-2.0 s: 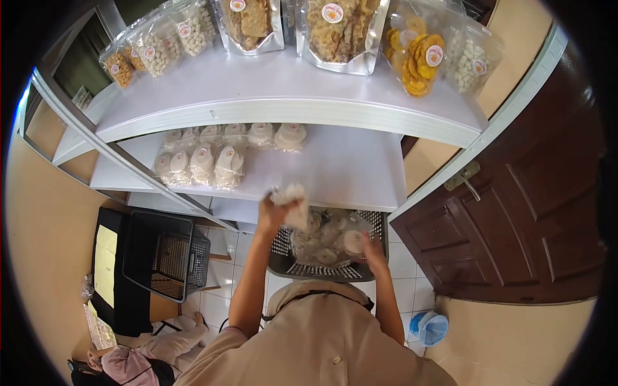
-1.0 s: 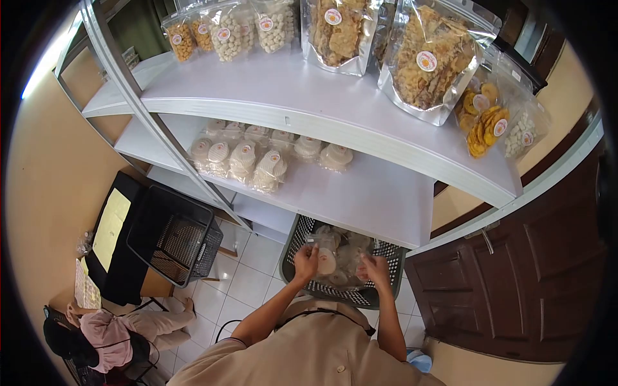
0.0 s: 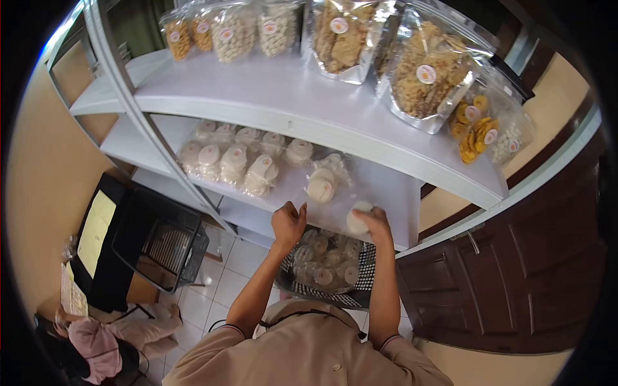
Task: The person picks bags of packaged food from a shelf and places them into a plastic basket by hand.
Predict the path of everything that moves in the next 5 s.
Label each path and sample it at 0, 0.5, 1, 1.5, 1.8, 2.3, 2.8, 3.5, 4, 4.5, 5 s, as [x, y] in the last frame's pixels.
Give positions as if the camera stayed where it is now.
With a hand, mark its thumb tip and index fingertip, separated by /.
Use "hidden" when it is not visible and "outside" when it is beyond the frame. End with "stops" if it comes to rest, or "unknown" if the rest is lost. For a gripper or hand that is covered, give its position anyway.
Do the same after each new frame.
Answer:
clear bag of round white crackers: [360, 219] [338, 271] hidden hidden hidden hidden hidden hidden hidden hidden hidden
clear bag of round white crackers: [322, 185] [329, 188] [331, 190] [356, 250] [340, 281] hidden hidden hidden hidden hidden hidden
clear bag of round white crackers: [333, 165] [333, 165] [333, 165] [333, 165] [334, 164] [369, 247] [331, 261] hidden hidden hidden hidden
stack of bagged white crackers: [260, 176] [260, 176] [260, 176] [260, 176] [260, 176] [260, 176] [260, 176] [265, 176] [311, 247] [360, 269] [368, 277]
left hand: [309, 210]/[298, 212] [332, 209]/[310, 176] [335, 225]/[328, 214] [353, 252]/[356, 229] [345, 176]/[340, 148] [364, 258]/[365, 234] [332, 275]/[318, 255] [254, 178]/[249, 192] [293, 236]/[304, 238] [329, 256]/[334, 251] [319, 258]/[306, 246]
right hand: [355, 212]/[359, 208] [348, 249]/[350, 249] [345, 262]/[344, 257] [351, 252]/[348, 248] [348, 271]/[353, 270] [371, 251]/[365, 245] [340, 261]/[338, 262] [265, 165]/[279, 171] [322, 242]/[320, 234] [375, 265]/[359, 255] [381, 275]/[373, 267]

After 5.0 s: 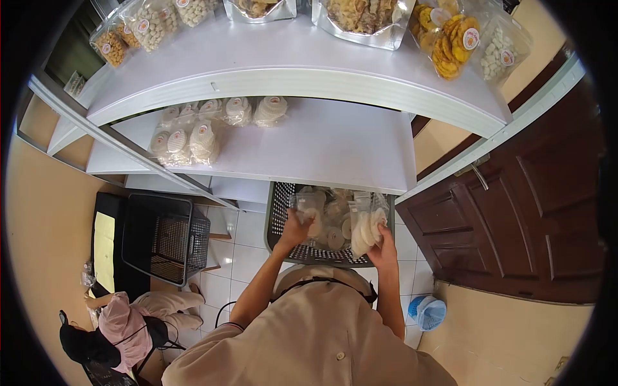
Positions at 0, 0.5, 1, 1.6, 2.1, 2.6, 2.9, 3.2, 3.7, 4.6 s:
stack of bagged white crackers: [366, 230] [363, 223] [350, 233] hidden hidden hidden hidden hidden hidden hidden
small stack of bagged white crackers: [270, 111] [270, 111] [270, 111] [266, 114] [301, 153] [297, 210] [292, 214] [311, 218] [315, 224] [317, 224]
left hand: [311, 217]/[296, 207] [318, 217]/[313, 213] [297, 220]/[286, 222] [266, 132]/[249, 129] [277, 158]/[287, 161] [297, 218]/[296, 205] [300, 220]/[295, 206] [312, 219]/[305, 206] [307, 214]/[300, 209] [311, 219]/[309, 220]
right hand: [379, 226]/[371, 217] [375, 221]/[370, 214] [348, 242]/[350, 234] [272, 102]/[285, 100] [305, 144]/[310, 133] [350, 223]/[352, 221] [342, 221]/[342, 220] [334, 220]/[330, 224] [336, 225]/[335, 222] [325, 224]/[323, 219]

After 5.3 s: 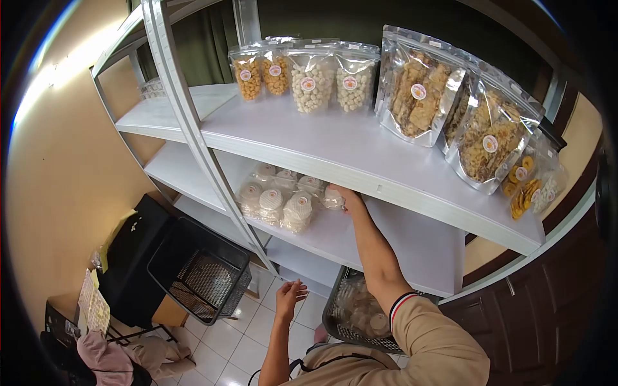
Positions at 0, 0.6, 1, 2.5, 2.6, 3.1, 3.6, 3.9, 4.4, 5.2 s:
small stack of bagged white crackers: [333, 198] [390, 300] [395, 308] [400, 313] [403, 316] [397, 316] hidden hidden hidden hidden
stack of bagged white crackers: [297, 211] [297, 211] [297, 211] [297, 211] [297, 211] [297, 211] [297, 211] [301, 213] [321, 226] [379, 317]
left hand: [298, 280]/[302, 284] [381, 298]/[387, 299] [387, 309]/[387, 307] [377, 304]/[377, 308] [379, 305]/[378, 306] [362, 305]/[353, 297] [288, 217]/[282, 230] [292, 210]/[284, 223] [320, 234]/[313, 240] [275, 188]/[249, 180]
right hand: [328, 183]/[338, 183] [404, 301]/[396, 293] [412, 313]/[403, 306] [413, 313]/[410, 307] [411, 314]/[409, 308] [399, 313]/[398, 309] [356, 256]/[355, 263] [306, 200]/[311, 209] [321, 214]/[323, 216] [403, 313]/[387, 312]

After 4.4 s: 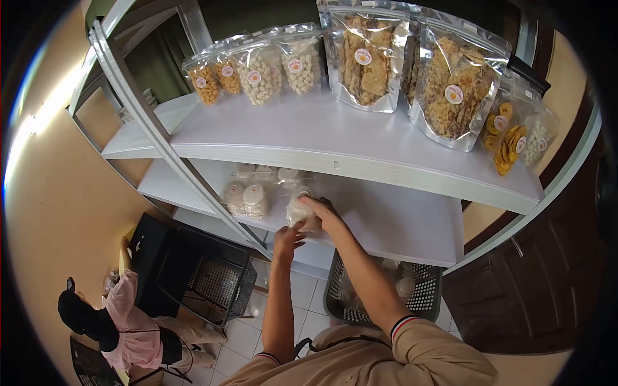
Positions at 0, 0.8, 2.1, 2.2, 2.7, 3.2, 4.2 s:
stack of bagged white crackers: [303, 212] [378, 297] [411, 291] [411, 289] [410, 283] [415, 278] [427, 269]
large bunch of bagged white crackers: [246, 199] [248, 199] [319, 224] [327, 228] [356, 238] [374, 244] [398, 255]
left hand: [303, 221]/[299, 228] [256, 183]/[231, 180] [329, 224]/[299, 205] [335, 226]/[298, 202] [363, 235]/[321, 209] [381, 241]/[338, 211] [409, 268]/[384, 238]
right hand: [301, 200]/[306, 203] [402, 290]/[386, 290] [415, 289]/[411, 285] [413, 287]/[411, 283] [413, 281]/[415, 274] [413, 279]/[415, 274] [421, 277]/[430, 265]

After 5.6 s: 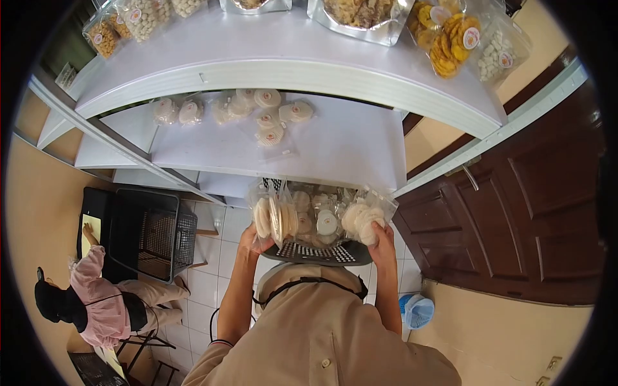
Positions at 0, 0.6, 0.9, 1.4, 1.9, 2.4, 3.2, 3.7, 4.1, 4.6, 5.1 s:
stack of bagged white crackers: [365, 219] [357, 222] [353, 221] [327, 224] [341, 228] [351, 236] [356, 235] [356, 236] [349, 228] [336, 238] [333, 232]
large bunch of bagged white crackers: [273, 218] [271, 214] [277, 215] [300, 215] [295, 213] [304, 215] hidden hidden hidden hidden hidden
left hand: [259, 217]/[275, 205] [253, 209]/[269, 200] [260, 215]/[274, 203] [311, 232]/[302, 205] [296, 226]/[291, 210] [308, 228]/[300, 215] [301, 218]/[280, 208] [305, 217]/[292, 207] [311, 210]/[316, 210] [315, 214]/[314, 211] [267, 171]/[262, 179]
right hand: [373, 223]/[371, 214] [362, 222]/[361, 214] [355, 220]/[356, 215] [319, 225]/[323, 208] [340, 221]/[347, 216] [354, 234]/[351, 221] [359, 229]/[361, 221] [359, 234]/[358, 221] [352, 224]/[352, 212] [334, 235]/[334, 223] [335, 223]/[337, 216]

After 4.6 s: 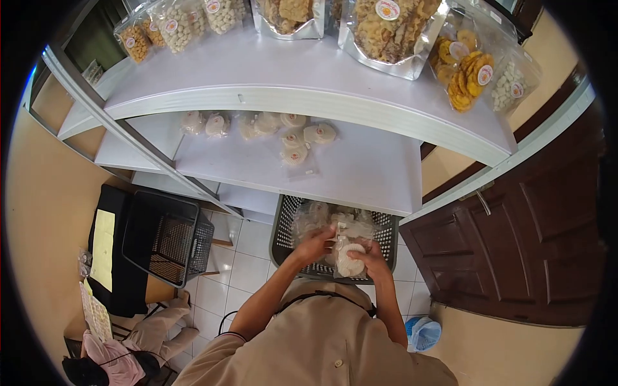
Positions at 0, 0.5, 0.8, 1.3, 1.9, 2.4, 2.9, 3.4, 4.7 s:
clear bag of round white crackers: [294, 154] [294, 154] [296, 152] [296, 173] [306, 233] [299, 223] hidden hidden hidden
clear bag of round white crackers: [292, 140] [292, 140] [292, 140] [293, 153] [330, 211] [345, 250] hidden hidden hidden
bunch of bagged white crackers: [264, 124] [264, 124] [264, 124] [264, 124] [264, 124] [264, 124] [264, 124] hidden [319, 190]
left hand: [333, 233]/[332, 230] [290, 189]/[285, 196] [294, 142]/[275, 151] [291, 168]/[286, 163] [308, 222]/[309, 204] [295, 218]/[285, 215] [264, 149]/[256, 124] [273, 130]/[271, 119] [299, 191]/[288, 160]
right hand: [350, 254]/[351, 243] [352, 242]/[354, 236] [335, 188]/[340, 178] [331, 168]/[323, 146] [338, 226]/[345, 205] [352, 232]/[358, 229] [329, 172]/[330, 161] [303, 154]/[293, 137] [341, 184]/[346, 181]

